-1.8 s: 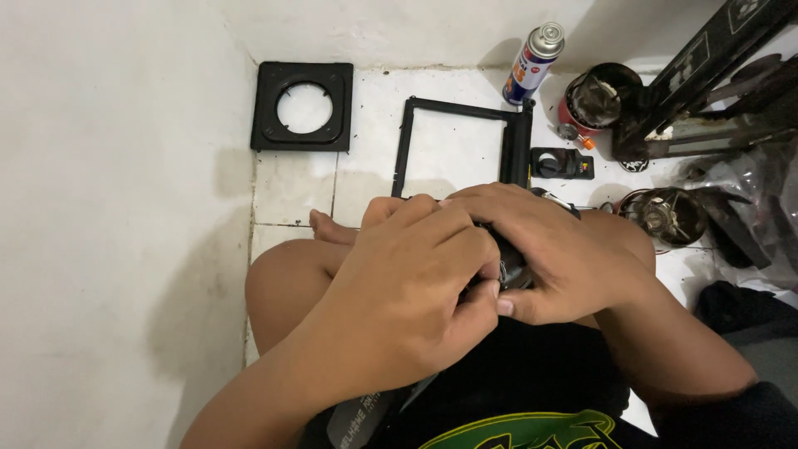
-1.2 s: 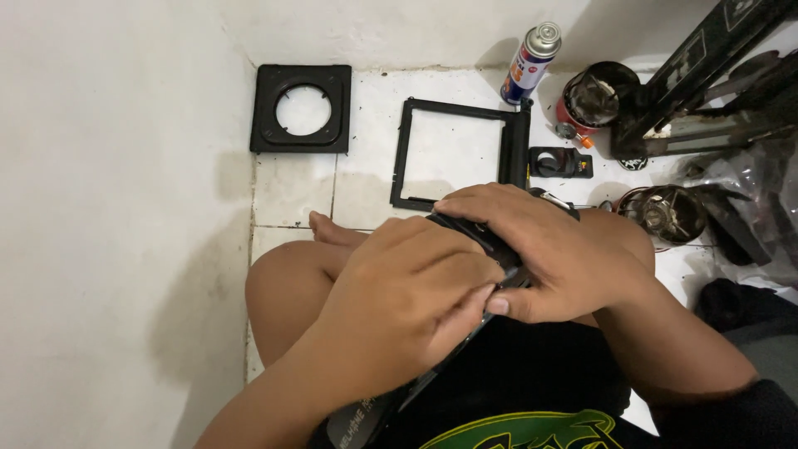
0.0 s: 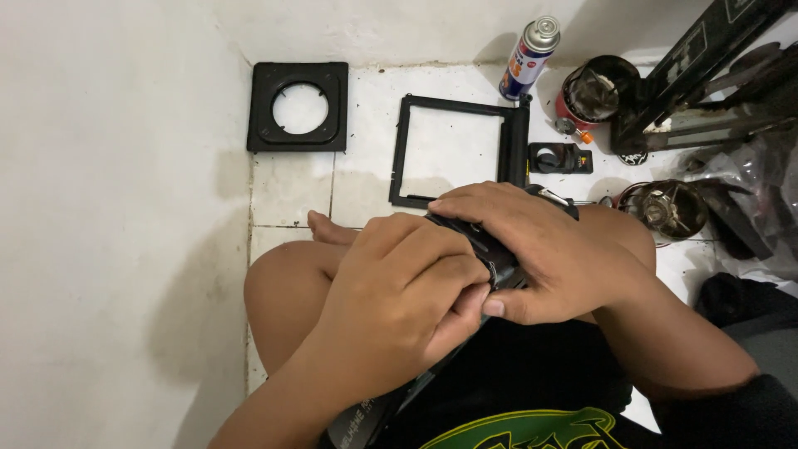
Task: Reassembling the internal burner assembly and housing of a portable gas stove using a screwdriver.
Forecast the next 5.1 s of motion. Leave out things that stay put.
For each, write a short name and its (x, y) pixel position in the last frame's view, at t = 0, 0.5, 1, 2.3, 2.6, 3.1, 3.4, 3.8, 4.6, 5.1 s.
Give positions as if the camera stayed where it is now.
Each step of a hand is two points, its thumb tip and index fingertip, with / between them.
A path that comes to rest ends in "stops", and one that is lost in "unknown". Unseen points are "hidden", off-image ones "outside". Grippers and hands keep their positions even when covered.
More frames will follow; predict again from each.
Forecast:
left hand: (478, 288)/(478, 279) (484, 287)/(484, 274) (476, 287)/(486, 271) (469, 296)/(488, 272) (467, 291)/(474, 273) (475, 296)/(488, 265) (477, 294)/(491, 270) (464, 292)/(487, 269) (468, 279)/(477, 267) (476, 299)/(487, 272)

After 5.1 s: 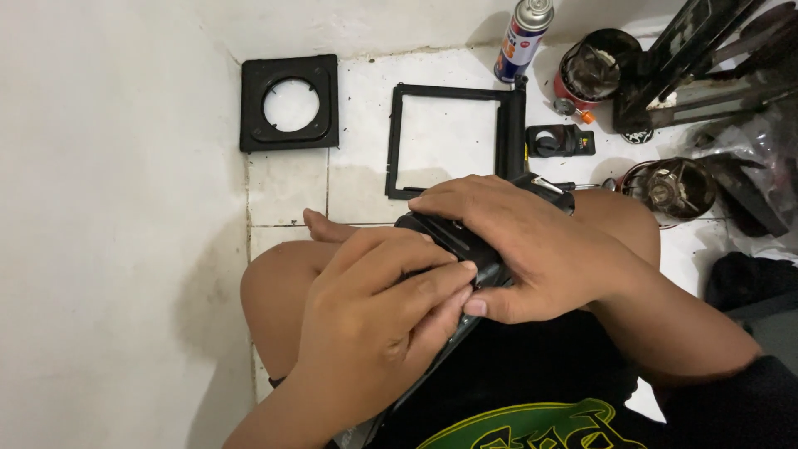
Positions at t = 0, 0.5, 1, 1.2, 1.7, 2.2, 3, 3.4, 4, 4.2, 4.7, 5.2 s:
black portable gas stove body: (478, 274) (478, 274) (481, 272) (477, 273) (479, 274) (473, 278) (450, 267) (437, 264) (417, 249) (425, 241) (455, 254) (451, 268)
black-handled screwdriver: (570, 186) (570, 186) (570, 186) (570, 186) (570, 186) (570, 186) (570, 186) (570, 186) (524, 174) (526, 156) (656, 168) (464, 240)
small silver screw: hidden hidden hidden hidden hidden (472, 269) (445, 270) (437, 258) (425, 242) (421, 236) (476, 201) (474, 201)
left hand: (463, 301)/(471, 275) (459, 287)/(466, 270) (463, 292)/(472, 271) (461, 280)/(468, 269) (466, 285)/(465, 270) (456, 283)/(460, 266) (440, 353)/(363, 218) (395, 370)/(319, 239) (397, 350)/(311, 226) (424, 321)/(342, 205) (469, 304)/(386, 180) (477, 305)/(392, 186)
right hand: (468, 310)/(421, 208) (467, 314)/(422, 211) (468, 311)/(422, 207) (467, 309)/(423, 205) (467, 311)/(423, 209) (471, 313)/(423, 209) (512, 272)/(454, 172) (567, 166)/(571, 157) (543, 194)/(548, 190) (562, 180)/(557, 166) (658, 181)/(780, 3) (519, 209)/(524, 116)

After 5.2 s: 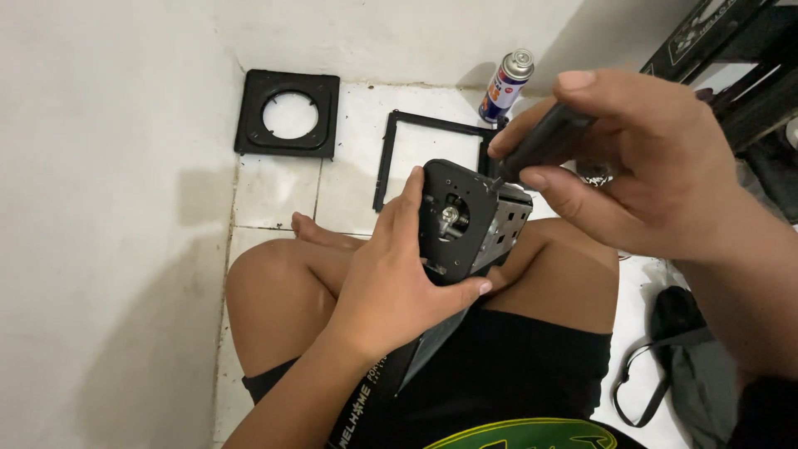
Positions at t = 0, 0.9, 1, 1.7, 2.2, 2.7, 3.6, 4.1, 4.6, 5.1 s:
black portable gas stove body: (461, 249) (459, 255) (461, 255) (455, 261) (456, 262) (453, 263) (428, 307) stops
black-handled screwdriver: (539, 143) (502, 182) (498, 186) hidden hidden hidden hidden hidden hidden hidden
left hand: (482, 286)/(413, 171) (484, 287)/(413, 174) (484, 287)/(412, 173) (484, 283)/(417, 169) (486, 284)/(421, 170) (483, 281)/(423, 175) (477, 252)/(456, 157) (490, 253)/(464, 202) (493, 254)/(466, 198) (481, 253)/(464, 217)
right hand: (535, 185)/(563, 84) (493, 196)/(474, 165) (504, 184)/(484, 150) (461, 192)/(434, 147) (455, 191)/(458, 149) (523, 228)/(433, 208) (492, 206)/(403, 169) (452, 185)/(411, 164) (426, 197)/(394, 159) (460, 196)/(420, 184)

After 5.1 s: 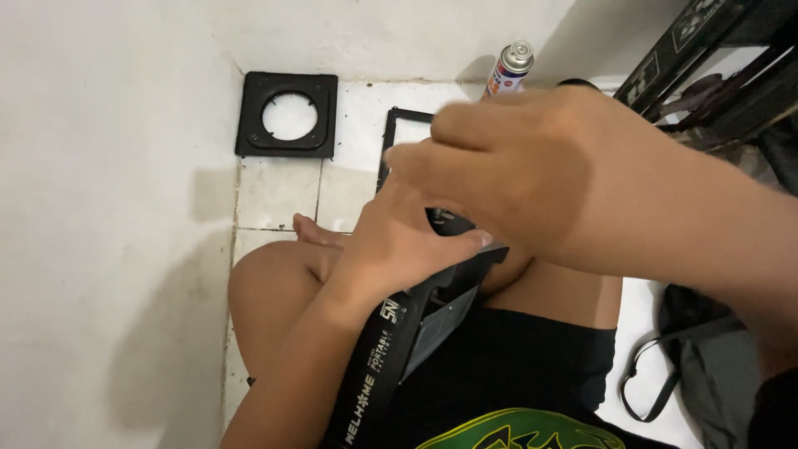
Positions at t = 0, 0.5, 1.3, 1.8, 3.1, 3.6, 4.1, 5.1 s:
black portable gas stove body: (424, 299) (429, 309) (427, 309) (435, 276) (443, 189) (438, 252) (414, 283) (419, 279)
black-handled screwdriver: hidden (410, 155) (529, 129) (606, 113) hidden hidden hidden hidden
left hand: (480, 242)/(463, 206) (494, 252)/(465, 195) (491, 255)/(451, 143) (447, 251)/(407, 143) (338, 264)/(316, 169) (454, 332)/(383, 184) (375, 339)/(364, 226) (365, 338)/(349, 240)
right hand: (456, 181)/(416, 170) (428, 167)/(437, 142) (485, 197)/(454, 173) (709, 66)/(659, 71) (519, 262)/(539, 56) (476, 296)/(403, 203) (460, 328)/(397, 252) (483, 319)/(428, 211)

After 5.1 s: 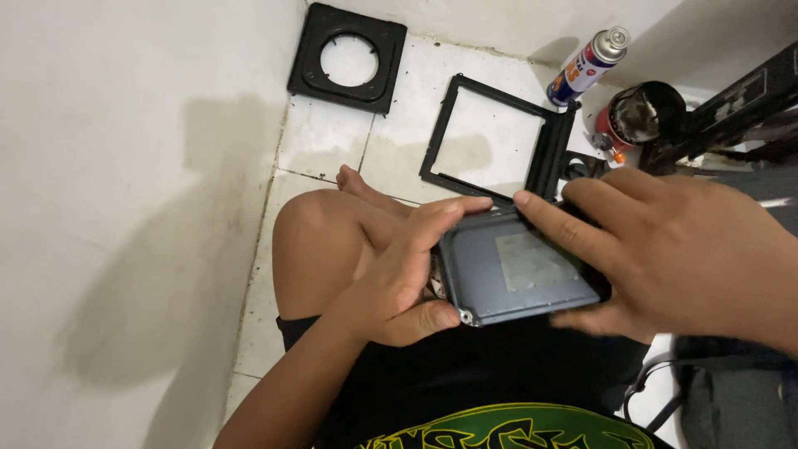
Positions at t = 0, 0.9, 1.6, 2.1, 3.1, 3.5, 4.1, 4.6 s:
black portable gas stove body: (514, 264) (488, 269) (564, 249) (579, 266) (491, 231) (488, 233) (487, 237) (484, 243)
small silver screw: hidden hidden (305, 186) hidden hidden (467, 270) hidden hidden
left hand: (458, 316)/(463, 208) (359, 201)/(392, 154) (307, 191)/(301, 182) (304, 177)/(306, 179) (420, 266)/(434, 242) (451, 293)/(466, 287) (460, 302)/(483, 279) (471, 305)/(492, 289)
right hand: (556, 317)/(530, 191) (582, 318)/(461, 245) (384, 190)/(384, 186) (356, 189)/(358, 200) (556, 273)/(436, 206) (545, 286)/(432, 203) (535, 281)/(435, 206) (535, 293)/(443, 219)

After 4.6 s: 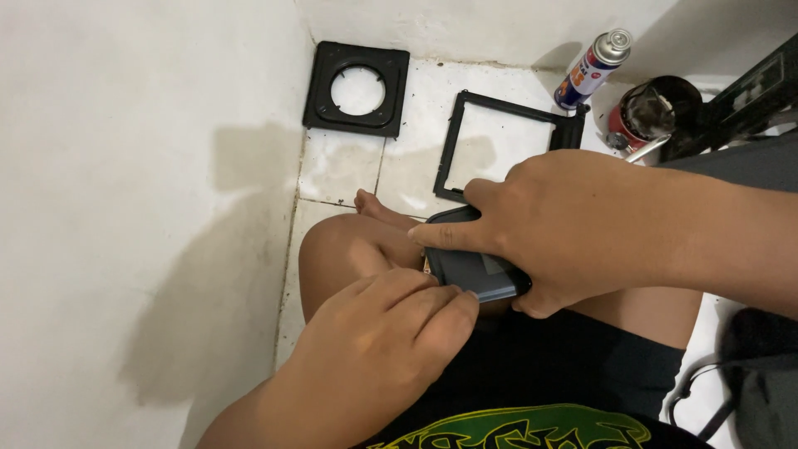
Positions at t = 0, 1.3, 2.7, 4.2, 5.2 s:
black portable gas stove body: (474, 259) (479, 257) (500, 226) (465, 190) (470, 232)
black-handled screwdriver: hidden hidden (548, 213) hidden (441, 223)
small silver screw: hidden (453, 293) (468, 265) hidden (452, 241)
left hand: (455, 319)/(469, 303) (457, 305)/(436, 278) (495, 273)/(442, 178) (490, 264)/(440, 178) (480, 257)/(430, 163)
right hand: (527, 304)/(434, 240) (534, 290)/(429, 228) (568, 234)/(554, 161) (452, 296)/(382, 234) (461, 253)/(417, 185)

